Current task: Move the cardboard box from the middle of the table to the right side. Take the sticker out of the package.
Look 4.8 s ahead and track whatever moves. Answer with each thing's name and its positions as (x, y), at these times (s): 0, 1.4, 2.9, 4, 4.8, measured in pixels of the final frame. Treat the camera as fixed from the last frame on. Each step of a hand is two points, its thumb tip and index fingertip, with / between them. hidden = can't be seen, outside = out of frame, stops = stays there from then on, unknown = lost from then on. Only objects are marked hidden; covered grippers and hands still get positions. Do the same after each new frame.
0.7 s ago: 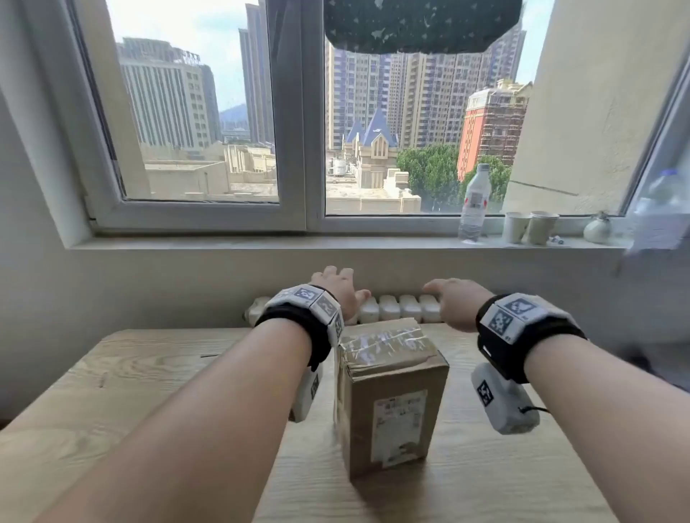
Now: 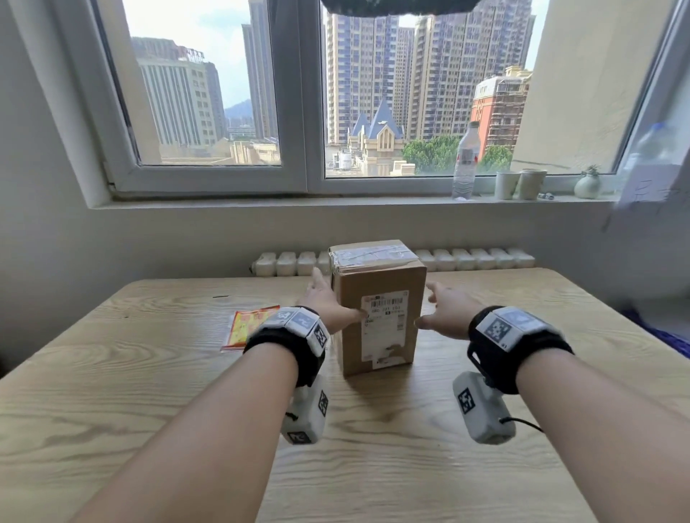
yellow and red fragile sticker: (250, 326) (244, 326) (226, 310) (241, 360) (255, 361)
left hand: (368, 314)/(310, 269) (269, 352)/(262, 324) (211, 313)/(212, 315) (241, 317)/(243, 324) (242, 325)/(250, 328)
right hand: (416, 320)/(425, 287) (296, 375)/(296, 383) (243, 324)/(245, 312) (241, 322)/(237, 305) (256, 328)/(244, 304)

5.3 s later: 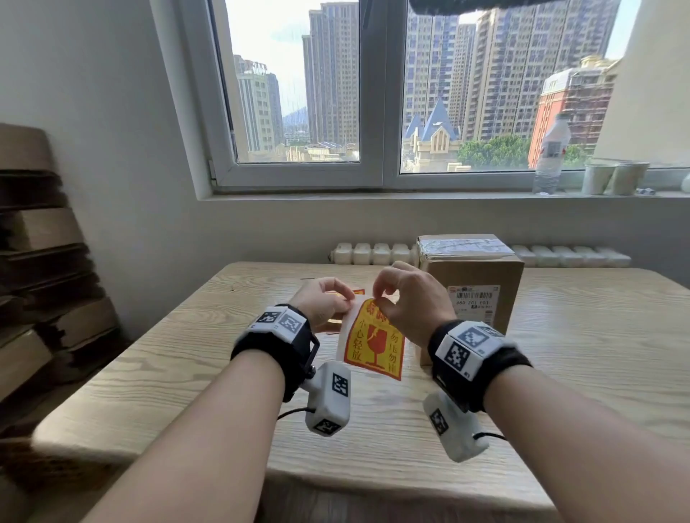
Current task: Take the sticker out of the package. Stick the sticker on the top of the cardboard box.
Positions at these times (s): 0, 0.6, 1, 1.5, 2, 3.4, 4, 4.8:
yellow and red fragile sticker: (374, 339) (368, 335) (381, 339) (394, 276) (473, 217) (461, 242) (463, 248) (454, 248)
white sticker backing paper: (347, 332) (333, 361) (358, 370) stops
left hand: (348, 308)/(355, 300) (316, 353)/(319, 337) (366, 297)/(360, 315) (367, 274)/(364, 271) (435, 235)/(439, 227) (459, 248)/(441, 241) (464, 247)/(458, 232) (463, 250)/(434, 237)
right hand: (376, 296)/(373, 297) (383, 306)/(375, 293) (390, 298)/(374, 274) (420, 281)/(430, 251) (514, 221)/(510, 217) (468, 245)/(482, 245) (470, 241)/(457, 227) (469, 239)/(468, 235)

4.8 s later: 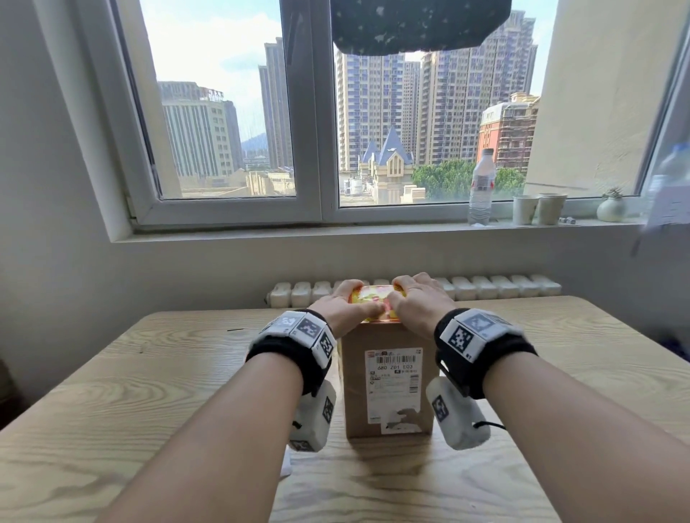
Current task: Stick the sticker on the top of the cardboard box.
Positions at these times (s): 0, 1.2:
cardboard box: (387, 364) (379, 314)
yellow and red fragile sticker: (378, 300) (376, 271)
left hand: (384, 306)/(359, 287) (340, 266)/(354, 296)
right hand: (392, 291)/(395, 282) (415, 266)/(405, 295)

